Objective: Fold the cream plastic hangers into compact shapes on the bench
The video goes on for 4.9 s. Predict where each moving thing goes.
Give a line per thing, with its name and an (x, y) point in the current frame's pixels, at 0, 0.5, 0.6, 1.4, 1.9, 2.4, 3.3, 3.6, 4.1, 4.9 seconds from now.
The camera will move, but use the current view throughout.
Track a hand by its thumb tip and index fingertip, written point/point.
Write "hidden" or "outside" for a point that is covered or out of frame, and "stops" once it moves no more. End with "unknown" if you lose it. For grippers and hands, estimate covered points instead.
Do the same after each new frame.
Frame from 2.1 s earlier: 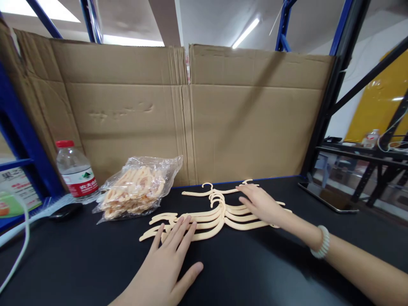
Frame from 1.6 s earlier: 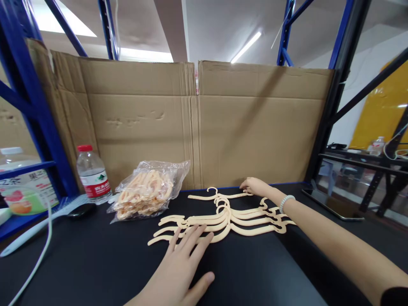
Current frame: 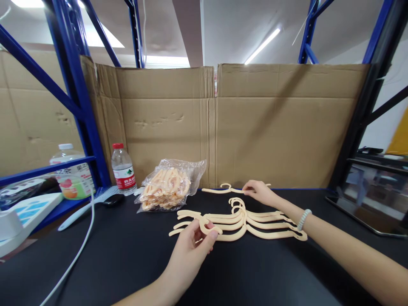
cream plastic folding hanger: (231, 190) (244, 195) (250, 193) (266, 202) (267, 205) (266, 211) (264, 215) (266, 218) (264, 216) (265, 222)
cream plastic hanger end piece: (203, 224) (192, 213) (191, 212) (191, 210) (197, 215) (203, 216) (206, 221) (201, 218) (196, 216) (186, 218)
left hand: (222, 228)/(215, 233) (211, 218)/(210, 222) (209, 216)/(208, 220) (210, 216)/(209, 219) (216, 220)/(214, 225) (216, 230)/(215, 234) (219, 240)/(211, 242) (218, 234)/(212, 237) (219, 231)/(208, 232) (215, 226)/(203, 228)
right hand: (245, 192)/(244, 193) (263, 201)/(263, 203) (265, 204)/(263, 202) (268, 206)/(268, 214) (271, 210)/(269, 215) (272, 213)/(264, 215) (271, 216)/(264, 220) (272, 219)/(263, 220) (272, 218)/(266, 221) (276, 225)/(266, 225)

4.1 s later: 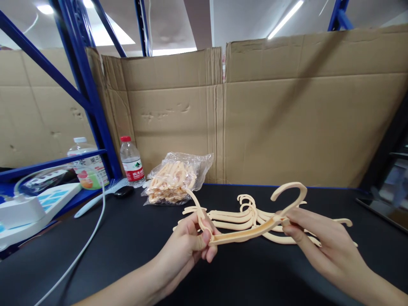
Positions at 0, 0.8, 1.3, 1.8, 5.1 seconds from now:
cream plastic folding hanger: (278, 219) (279, 227) (274, 201) (258, 216) (250, 209)
cream plastic hanger end piece: (200, 212) (188, 214) (187, 226) (190, 243) (192, 217)
cream plastic folding hanger: (256, 229) (256, 229) (256, 229) (256, 229) (258, 210)
cream plastic folding hanger: (256, 218) (256, 218) (256, 218) (256, 218) (253, 204)
cream plastic folding hanger: (254, 212) (254, 212) (254, 212) (254, 212) (251, 199)
left hand: (222, 234)/(209, 233) (217, 228)/(204, 228) (220, 225)/(205, 231) outside outside/(279, 280)
right hand: (288, 223)/(280, 226) (293, 233)/(280, 231) (281, 213)/(277, 205) (266, 223)/(265, 228) (262, 211)/(258, 198)

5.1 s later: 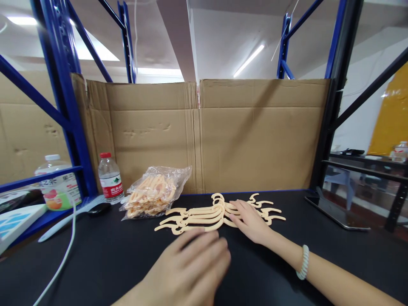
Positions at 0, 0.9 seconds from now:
left hand: (212, 281)/(227, 258) (202, 223)/(205, 206)

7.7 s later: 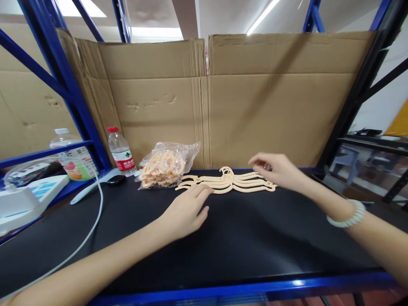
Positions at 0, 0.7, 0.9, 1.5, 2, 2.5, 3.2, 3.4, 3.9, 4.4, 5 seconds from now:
cream plastic folding hanger: (232, 184) (233, 189) (235, 182) (233, 177) (229, 181) (227, 182) (225, 191) (227, 186) (230, 190) (227, 184) (227, 189)
left hand: (209, 208)/(218, 197) (200, 203)/(206, 196) (201, 198)/(199, 198) (206, 213)/(205, 196) (197, 191)/(194, 185) (195, 184)/(194, 187) (195, 188)/(195, 181) (202, 191)/(203, 184) (206, 194)/(204, 186) (203, 191)/(201, 185) (203, 192)/(201, 186)
right hand: (257, 163)/(253, 159) (252, 190)/(253, 195) (255, 185)/(256, 188) (256, 182)/(255, 184) (254, 188)/(250, 192) (254, 188)/(248, 191) (254, 190)/(247, 190) (253, 188)/(247, 189) (255, 182)/(249, 184) (252, 186)/(247, 188) (253, 180)/(255, 171)

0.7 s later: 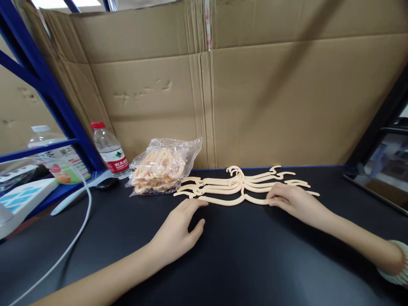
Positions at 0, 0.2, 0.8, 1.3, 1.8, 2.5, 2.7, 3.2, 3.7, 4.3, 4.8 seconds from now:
cream plastic folding hanger: (243, 196) (246, 187) (245, 184) (240, 189) (238, 192) (235, 202) (237, 196) (241, 202) (237, 194) (237, 201) (242, 246)
left hand: (201, 219)/(209, 208) (202, 214)/(199, 213) (208, 240)/(207, 212) (196, 206)/(192, 195) (193, 198)/(192, 201) (193, 201)/(194, 189) (203, 207)/(205, 193) (208, 212)/(206, 197) (204, 208)/(201, 196) (204, 210)/(202, 199) (225, 226)/(218, 208)
right hand: (269, 199)/(270, 205) (274, 192)/(274, 196) (277, 191)/(275, 192) (276, 200)/(269, 204) (277, 202)/(268, 205) (277, 203)/(266, 203) (275, 200)/(266, 200) (277, 192)/(268, 194) (273, 198)/(266, 202) (276, 191)/(277, 175) (249, 225)/(234, 209)

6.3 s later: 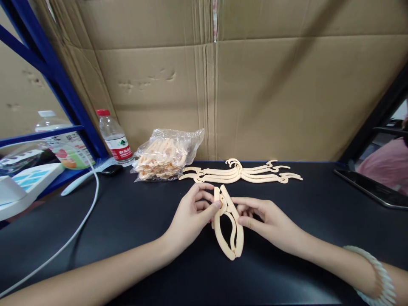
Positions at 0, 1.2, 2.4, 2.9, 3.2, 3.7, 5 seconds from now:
left hand: (225, 202)/(216, 191) (231, 239)/(236, 211) (221, 219)/(226, 200) (202, 192)/(206, 182) (201, 193)/(206, 185) (205, 196)/(206, 190) (199, 187)/(201, 185)
right hand: (235, 218)/(224, 200) (244, 216)/(230, 213) (250, 208)/(234, 204) (274, 181)/(268, 180) (269, 183)/(268, 185) (272, 177)/(271, 179) (278, 173)/(272, 174)

